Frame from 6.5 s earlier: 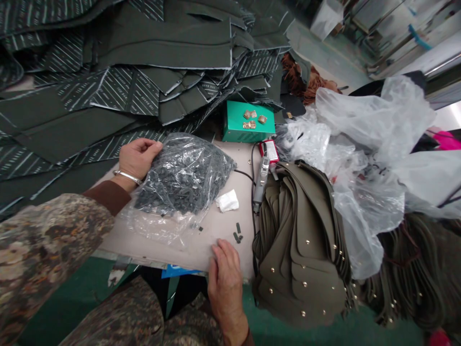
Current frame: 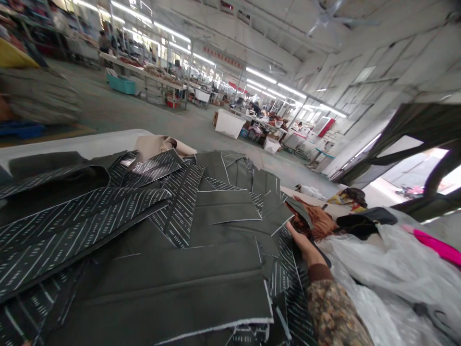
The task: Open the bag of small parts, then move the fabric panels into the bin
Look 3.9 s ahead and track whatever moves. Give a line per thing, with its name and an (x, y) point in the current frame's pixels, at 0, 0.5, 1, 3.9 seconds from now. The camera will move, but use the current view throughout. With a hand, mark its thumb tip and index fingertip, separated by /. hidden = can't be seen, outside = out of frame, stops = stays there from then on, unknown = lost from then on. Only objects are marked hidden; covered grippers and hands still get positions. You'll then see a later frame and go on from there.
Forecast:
heap of dark green fabric panels: hidden (208, 238) (171, 252) outside

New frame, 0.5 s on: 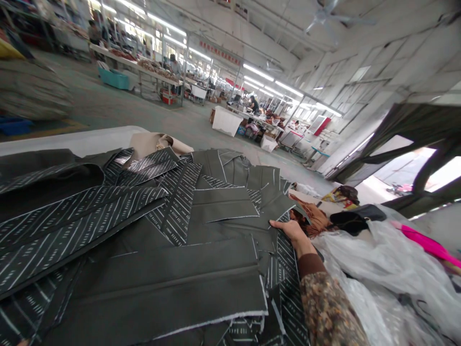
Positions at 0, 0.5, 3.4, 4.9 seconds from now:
heap of dark green fabric panels: (205, 235) (169, 250) outside hidden
right hand: (273, 220)/(273, 224) (266, 199)/(279, 206) outside/(201, 320) unknown

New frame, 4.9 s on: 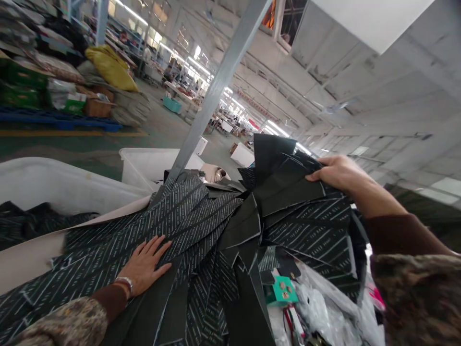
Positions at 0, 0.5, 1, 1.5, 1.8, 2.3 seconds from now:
heap of dark green fabric panels: (230, 231) (193, 260) (191, 264) (200, 258) (209, 248) (202, 249)
left hand: (169, 263)/(171, 244) (112, 232)/(128, 231) (159, 254)/(158, 228) (201, 338)/(218, 293) (195, 290)/(207, 254) (185, 280)/(192, 242)
right hand: (305, 181)/(305, 173) outside/(91, 314) (237, 292)/(248, 271) (237, 301)/(238, 294) (208, 323)/(206, 295) (223, 280)/(218, 285)

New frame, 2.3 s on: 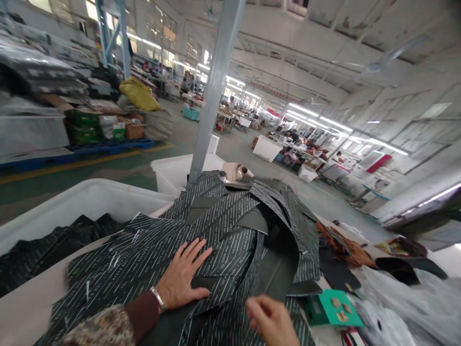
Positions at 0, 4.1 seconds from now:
heap of dark green fabric panels: (223, 255) (216, 242)
left hand: (207, 290)/(211, 248) (183, 267)/(187, 254)

